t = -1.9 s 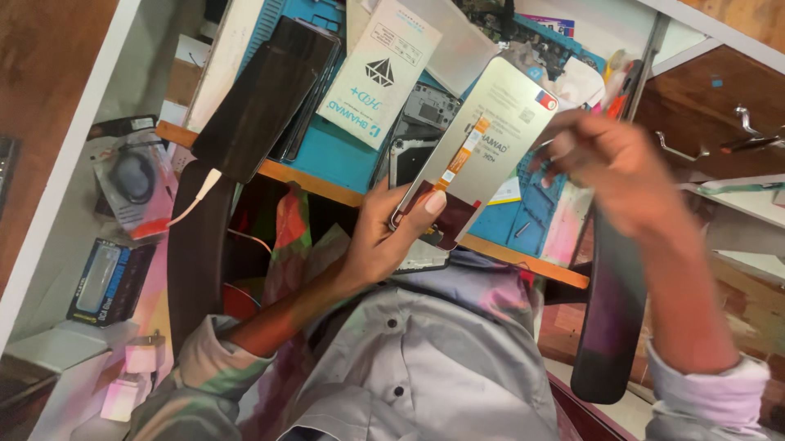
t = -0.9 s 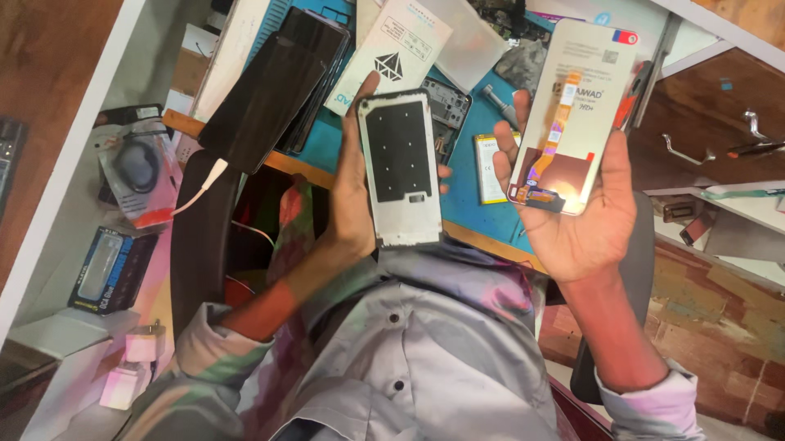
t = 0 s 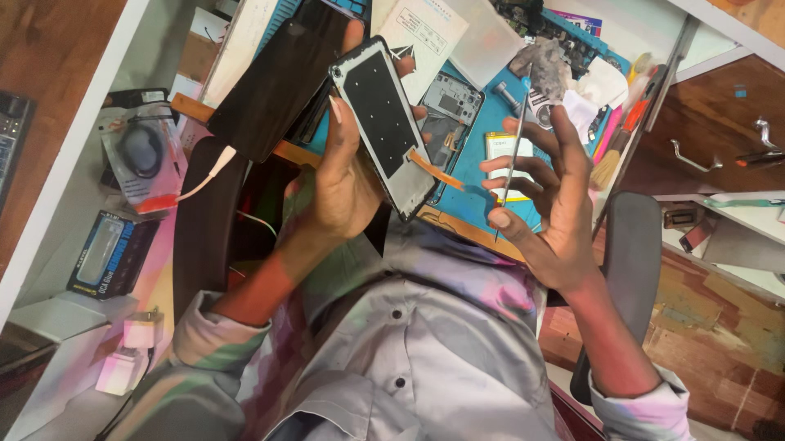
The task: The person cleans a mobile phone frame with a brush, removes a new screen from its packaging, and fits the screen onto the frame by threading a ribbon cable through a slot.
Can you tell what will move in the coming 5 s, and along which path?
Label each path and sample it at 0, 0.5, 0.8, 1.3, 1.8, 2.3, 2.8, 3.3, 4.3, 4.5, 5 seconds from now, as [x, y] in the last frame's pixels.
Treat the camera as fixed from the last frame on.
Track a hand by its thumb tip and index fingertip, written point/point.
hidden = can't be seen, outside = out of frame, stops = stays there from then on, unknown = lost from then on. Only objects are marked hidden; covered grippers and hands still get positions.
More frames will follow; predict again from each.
phone frame with circuit board: [384, 127] [403, 131] [407, 134] [400, 129] [405, 130] [407, 132] [414, 144] [418, 151] [410, 152] [412, 152] [400, 140]
new phone screen with orange ribbon cable: [514, 157] [549, 139] [576, 135] [571, 138] [574, 137] [592, 137] [620, 135] [663, 139] [616, 152] [596, 152] [564, 143]
left hand: [332, 108]/[351, 46] [375, 132]/[371, 48] [386, 141]/[380, 48] [375, 138]/[371, 44] [386, 144]/[378, 44] [393, 144]/[387, 50] [401, 135]/[404, 58] [403, 128]/[416, 65] [378, 99]/[420, 82] [384, 101]/[418, 76] [374, 109]/[393, 50]
right hand: [492, 215]/[562, 117] [516, 212]/[602, 112] [547, 205]/[638, 104] [542, 208]/[625, 105] [546, 206]/[628, 105] [563, 214]/[652, 109] [574, 220]/[681, 124] [592, 237]/[713, 162] [567, 246]/[683, 146] [547, 248]/[665, 134] [534, 217]/[626, 113]

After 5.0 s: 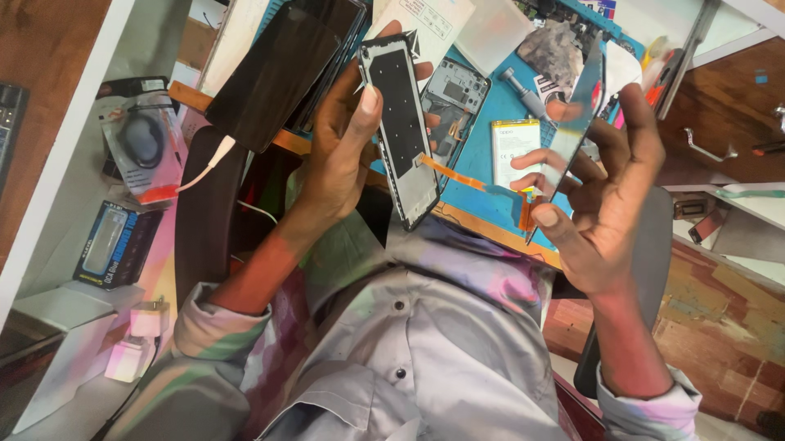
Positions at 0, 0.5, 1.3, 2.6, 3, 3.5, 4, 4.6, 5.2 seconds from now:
phone frame with circuit board: [400, 130] [403, 130] [417, 138] [434, 167] [426, 152] [434, 162] [419, 150] [416, 143] [430, 151]
new phone screen with orange ribbon cable: [570, 132] [575, 128] [573, 133] [649, 128] [562, 144] [599, 130] [585, 128] [542, 146] [522, 139]
left hand: [372, 97]/[392, 35] [386, 113]/[390, 38] [417, 161]/[409, 53] [473, 218]/[487, 159] [465, 205]/[473, 173] [466, 244]/[488, 175] [469, 220]/[467, 159] [368, 122]/[378, 55] [405, 141]/[412, 76]
right hand: [538, 210]/[635, 101] [541, 204]/[641, 100] [545, 202]/[645, 95] [651, 160]/[658, 100] [520, 197]/[540, 147] [480, 241]/[504, 189] [486, 211]/[490, 195] [483, 190]/[484, 182] [485, 186]/[484, 177]

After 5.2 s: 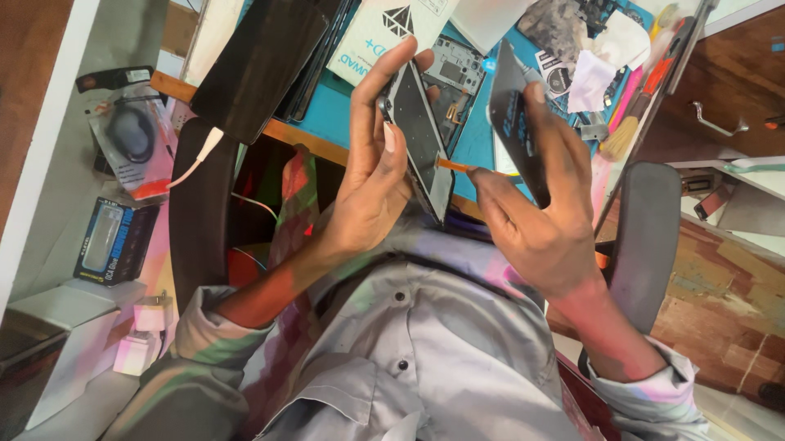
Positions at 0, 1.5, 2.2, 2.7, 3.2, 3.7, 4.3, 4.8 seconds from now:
phone frame with circuit board: [418, 141] [432, 159] [431, 160] [433, 160] [432, 163] [436, 166] [433, 166] [438, 190]
new phone screen with orange ribbon cable: [518, 125] [493, 130] [487, 135] [489, 136] [485, 139] [485, 135] [487, 140] [468, 150]
left hand: [390, 131]/[397, 61] [420, 143]/[430, 79] [420, 147]/[425, 87] [428, 150]/[430, 93] [420, 140]/[428, 86] [418, 138]/[426, 85] [405, 131]/[419, 80] [433, 153]/[425, 87]
right hand: [479, 175]/[478, 167] [472, 179]/[472, 164] [471, 189]/[472, 178] [468, 192]/[470, 174] [474, 192]/[472, 177] [474, 195]/[476, 177] [470, 200]/[468, 181] [468, 199]/[463, 177]

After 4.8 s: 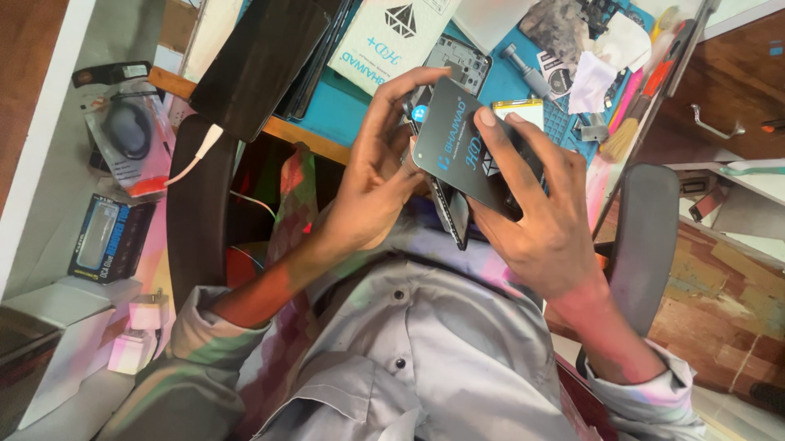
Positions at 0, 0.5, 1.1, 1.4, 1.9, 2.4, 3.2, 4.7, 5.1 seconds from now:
phone frame with circuit board: [442, 190] [436, 158] [434, 157] [429, 154] [466, 172] [500, 180] [564, 183] [551, 187] [529, 193]
new phone screen with orange ribbon cable: [471, 149] [513, 136] [554, 118] [517, 132] [525, 144] [558, 135] [648, 133] [631, 137] [605, 135]
left hand: [437, 152]/[429, 85] [416, 151]/[420, 75] [410, 155]/[409, 69] [417, 165]/[405, 69] [508, 162]/[464, 69] [558, 146]/[489, 20] [478, 245]/[516, 225] [451, 215]/[475, 179] [463, 177]/[466, 145]
right hand: [471, 199]/[466, 177] [472, 195]/[466, 164] [555, 176]/[554, 108] [533, 192]/[529, 111] [546, 181]/[516, 124] [545, 182]/[516, 135] [631, 216]/[556, 135] [591, 224]/[551, 151] [582, 219]/[497, 152]

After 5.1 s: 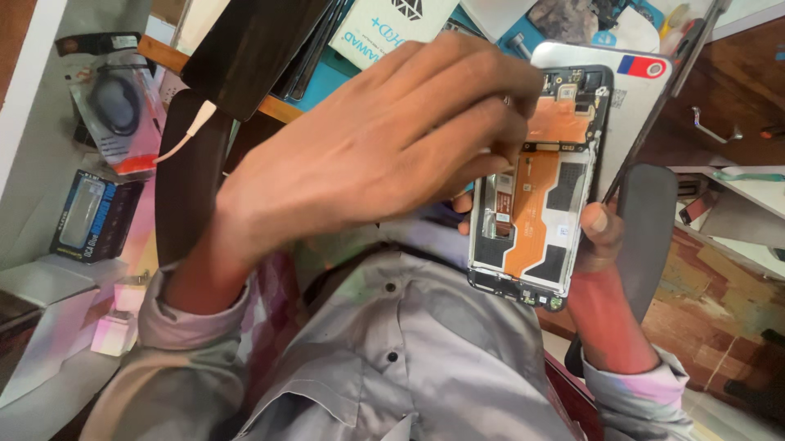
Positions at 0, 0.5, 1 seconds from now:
phone frame with circuit board: [540, 186] [554, 165] [535, 174]
new phone screen with orange ribbon cable: [623, 129] [647, 126] [617, 126]
left hand: [480, 167]/[486, 133] [485, 155]/[481, 97] [503, 219]/[499, 193]
right hand: [595, 215]/[506, 143] [581, 208]/[538, 121] [567, 212]/[548, 121]

